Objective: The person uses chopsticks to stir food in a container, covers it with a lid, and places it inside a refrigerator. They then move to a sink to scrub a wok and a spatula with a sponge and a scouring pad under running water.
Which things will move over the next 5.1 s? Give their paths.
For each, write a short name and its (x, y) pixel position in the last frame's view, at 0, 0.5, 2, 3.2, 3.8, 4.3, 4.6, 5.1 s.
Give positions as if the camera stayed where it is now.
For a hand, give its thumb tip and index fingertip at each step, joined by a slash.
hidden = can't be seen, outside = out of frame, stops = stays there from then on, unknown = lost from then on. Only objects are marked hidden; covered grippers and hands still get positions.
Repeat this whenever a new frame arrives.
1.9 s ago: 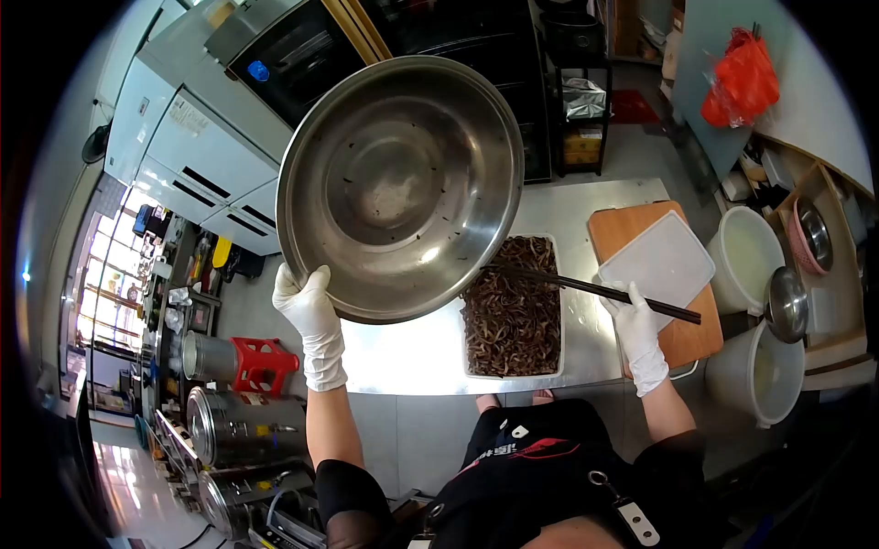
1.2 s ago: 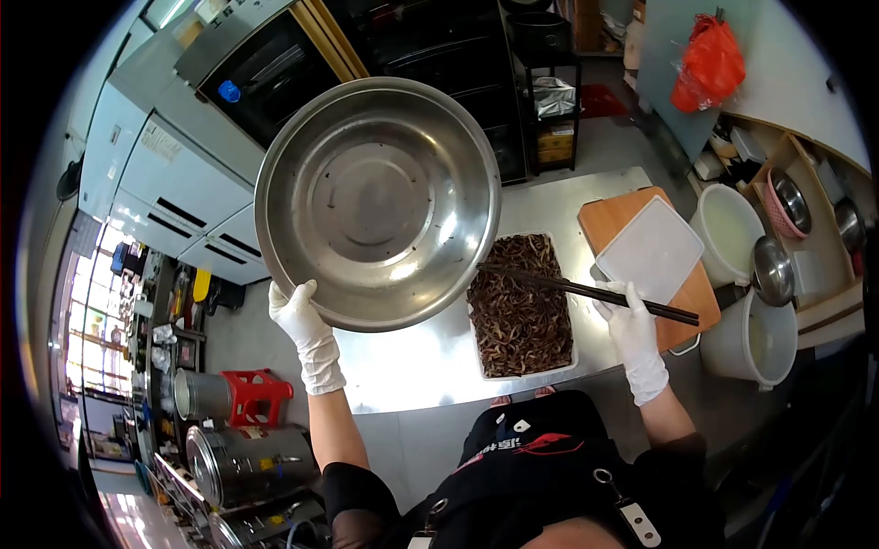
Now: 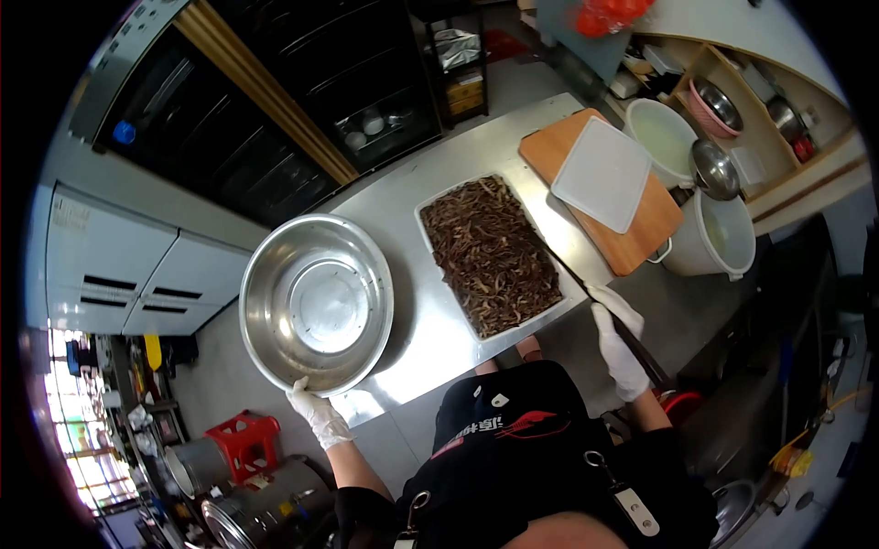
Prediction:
pair of long dark chopsticks: (593, 296) (584, 324) (576, 261) (546, 258) (531, 257) (563, 281) (584, 275) (590, 247)
left hand: (305, 379)/(295, 369) (310, 378)/(302, 370) (401, 448)/(406, 450) (410, 442)/(416, 444) (411, 443)/(417, 445) stops
right hand: (599, 308)/(595, 292) (558, 316)/(553, 306) (567, 275)/(558, 265) (534, 262)/(528, 256) (522, 263)/(515, 257) (548, 290)/(546, 284) (567, 280)/(560, 273) (565, 251)/(561, 239)

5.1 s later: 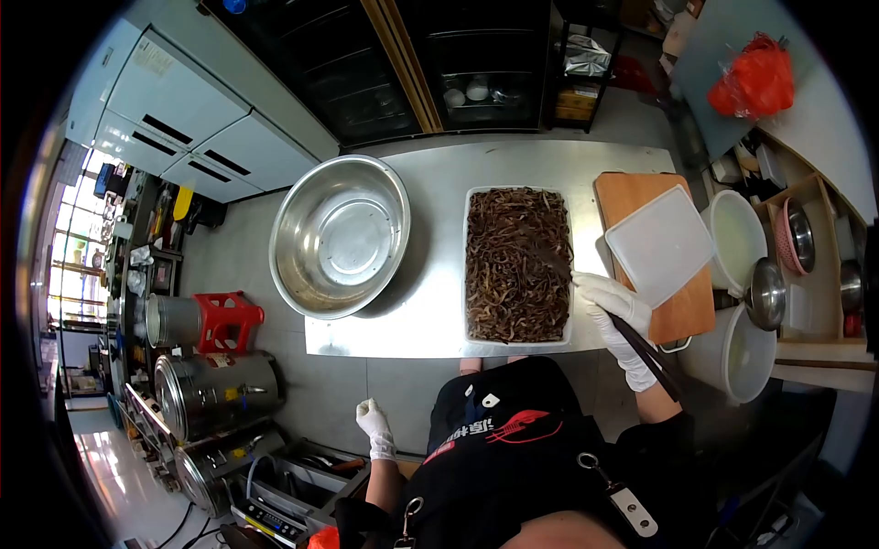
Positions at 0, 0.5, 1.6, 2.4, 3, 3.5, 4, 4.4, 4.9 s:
pair of long dark chopsticks: (604, 313) (582, 304) (592, 367) (626, 338) (570, 357) (556, 348) (563, 377) (590, 390) (355, 279)
left hand: (371, 398)/(374, 403) (375, 390)/(377, 395) (382, 387)/(383, 392) (392, 412)/(394, 416) (352, 377)/(354, 381) (399, 345)/(398, 346) (397, 334)/(399, 337) (428, 328)/(428, 327) (373, 348)/(377, 348)
right hand: (579, 304)/(581, 291) (569, 302)/(569, 288) (586, 375)/(585, 368) (635, 382)/(631, 353) (539, 386)/(552, 353) (541, 368)/(536, 349) (548, 419)/(540, 407) (591, 421)/(591, 394) (351, 293)/(341, 283)

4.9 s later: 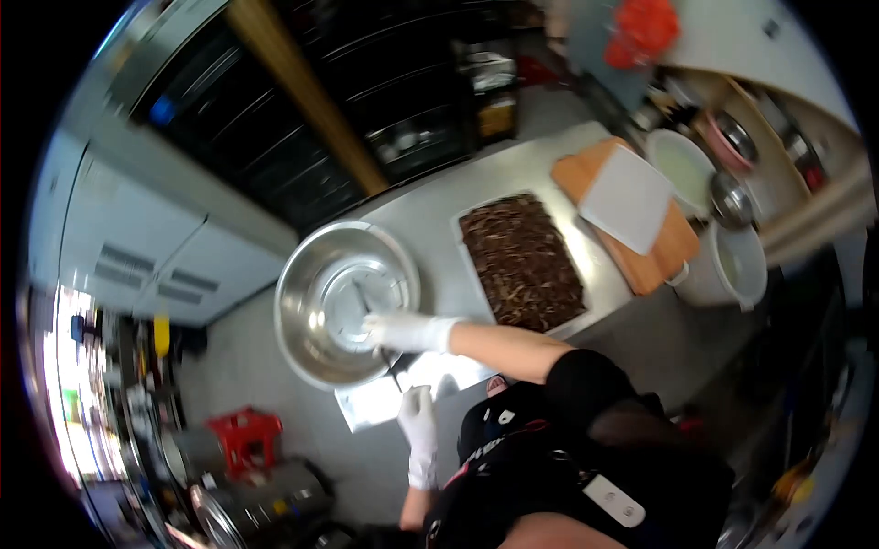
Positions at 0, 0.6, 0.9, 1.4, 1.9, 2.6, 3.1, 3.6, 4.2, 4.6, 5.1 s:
pair of long dark chopsticks: (378, 336) (356, 336) stops
translucent white plastic lid: (626, 198) (627, 195) (617, 207) (657, 184) (530, 286) (506, 270) (514, 271) (513, 272) (513, 274) (509, 275) (510, 297)
white plastic food container: (522, 266) (522, 266) (522, 266) (522, 266) (522, 266) (522, 266) (522, 266) (522, 266) (522, 266) (522, 271) (521, 294)
left hand: (424, 390)/(426, 390) (509, 360)/(509, 355) (638, 251)/(618, 254) (621, 231)/(632, 232) (560, 364)/(535, 366) (519, 338)/(518, 341) (534, 326)/(533, 334) (538, 324)/(539, 333) (544, 319)/(546, 330) (535, 324)/(541, 332) (511, 356)/(500, 366)
right hand: (383, 347)/(370, 341) (644, 180)/(645, 179) (651, 159)/(649, 160) (668, 127)/(663, 121) (555, 208)/(514, 213) (480, 198)/(462, 202) (496, 197)/(480, 199) (496, 198)/(482, 200) (501, 199)/(486, 198) (496, 199)/(485, 199) (504, 219)/(498, 215)

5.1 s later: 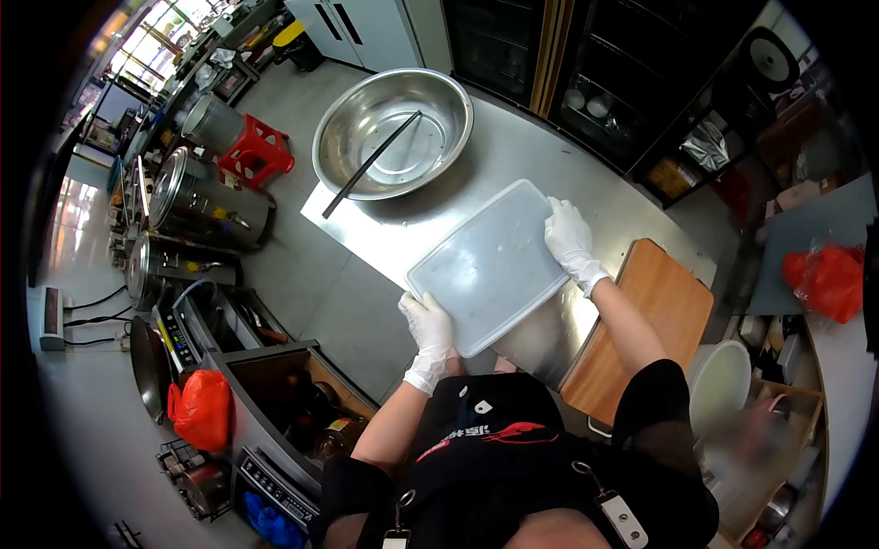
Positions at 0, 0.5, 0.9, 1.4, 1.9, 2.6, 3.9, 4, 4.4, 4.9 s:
translucent white plastic lid: (490, 268) (487, 262) (488, 260) (481, 290) (415, 333) (230, 280) (230, 84) (233, 73) (242, 49) (245, 32)
white plastic food container: (492, 273) (486, 266) (487, 263) (481, 294) (412, 336) (228, 281) (228, 84) (231, 73) (240, 48) (244, 32)
left hand: (426, 296)/(413, 291) (419, 284)/(398, 270) (411, 276)/(402, 271) (434, 325)/(439, 313) (358, 340)/(374, 325) (206, 302)/(221, 297) (208, 101)/(218, 103) (210, 92)/(219, 94) (220, 63)/(229, 65) (228, 44)/(236, 45)
right hand: (551, 214)/(554, 208) (513, 173)/(518, 175) (509, 172)/(512, 180) (508, 206)/(511, 212) (474, 281)/(470, 282) (241, 263)/(260, 255) (241, 67)/(255, 69) (243, 56)/(258, 57) (262, 24)/(270, 35) (253, 18)/(268, 20)

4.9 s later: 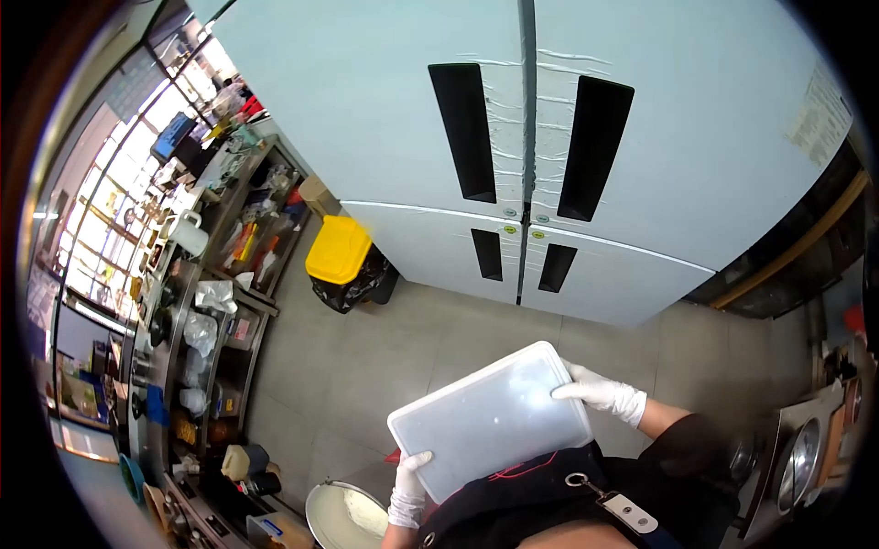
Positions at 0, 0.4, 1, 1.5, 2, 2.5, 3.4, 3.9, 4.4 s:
translucent white plastic lid: (492, 420) (461, 292) (501, 243) (498, 236) (444, 312) (503, 272) (657, 193) (655, 186) (655, 183)
white plastic food container: (492, 424) (461, 296) (501, 246) (497, 239) (441, 315) (501, 275) (654, 198) stops
pale blue refrigerator door with paper label: (680, 137) (680, 137) (681, 122) (690, 120) (746, 239) (807, 220) stops
left hand: (429, 457)/(430, 433) (403, 339)/(409, 326) (439, 273)/(445, 271) (434, 260)/(446, 259) (386, 293)/(406, 298) (447, 261)/(461, 261) (622, 161)/(606, 153) (640, 208)/(651, 188) (634, 204)/(645, 194)
right hand: (554, 397)/(539, 363) (508, 240)/(492, 245) (549, 196)/(568, 196) (548, 193)/(569, 192) (502, 318)/(518, 314) (572, 270)/(565, 266) (696, 210)/(691, 218) (692, 207)/(683, 216) (694, 200)/(683, 208)

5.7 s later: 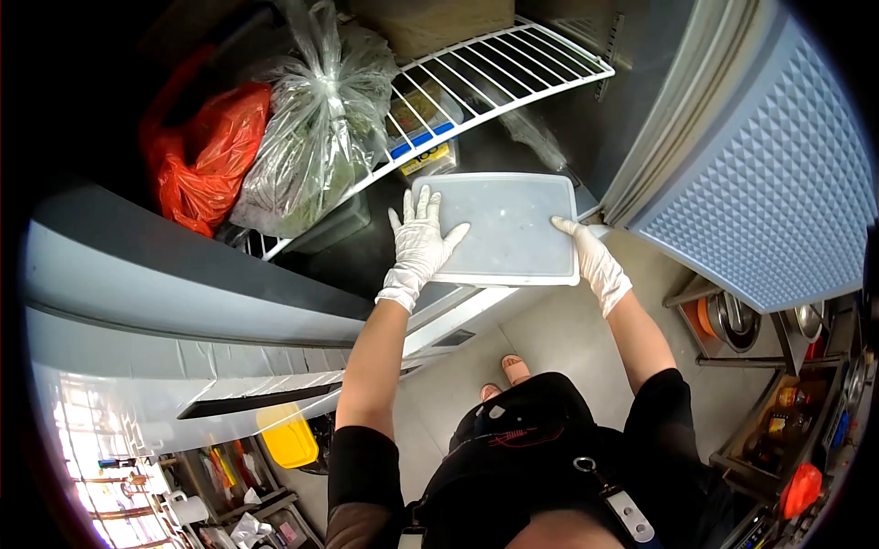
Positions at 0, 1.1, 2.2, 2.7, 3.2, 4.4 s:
translucent white plastic lid: (494, 226) (455, 253) (433, 262) (426, 253) (436, 256) (390, 241)
white plastic food container: (494, 235) (459, 259) (437, 267) (430, 257) (440, 262) (398, 247)
greenish lidded plastic box: (334, 226) (334, 226) hidden (335, 225) (364, 227) (356, 223)
left hand: (463, 228)/(436, 196) (473, 282)/(471, 283) (450, 283)/(457, 282) (428, 275)/(433, 273) (415, 271)/(423, 270) (389, 266)/(388, 261)
right hand: (552, 219)/(542, 223) (537, 229)/(553, 197) (343, 180)/(343, 175) (354, 173)/(340, 182) (393, 170)/(389, 178) (389, 170)/(386, 180)

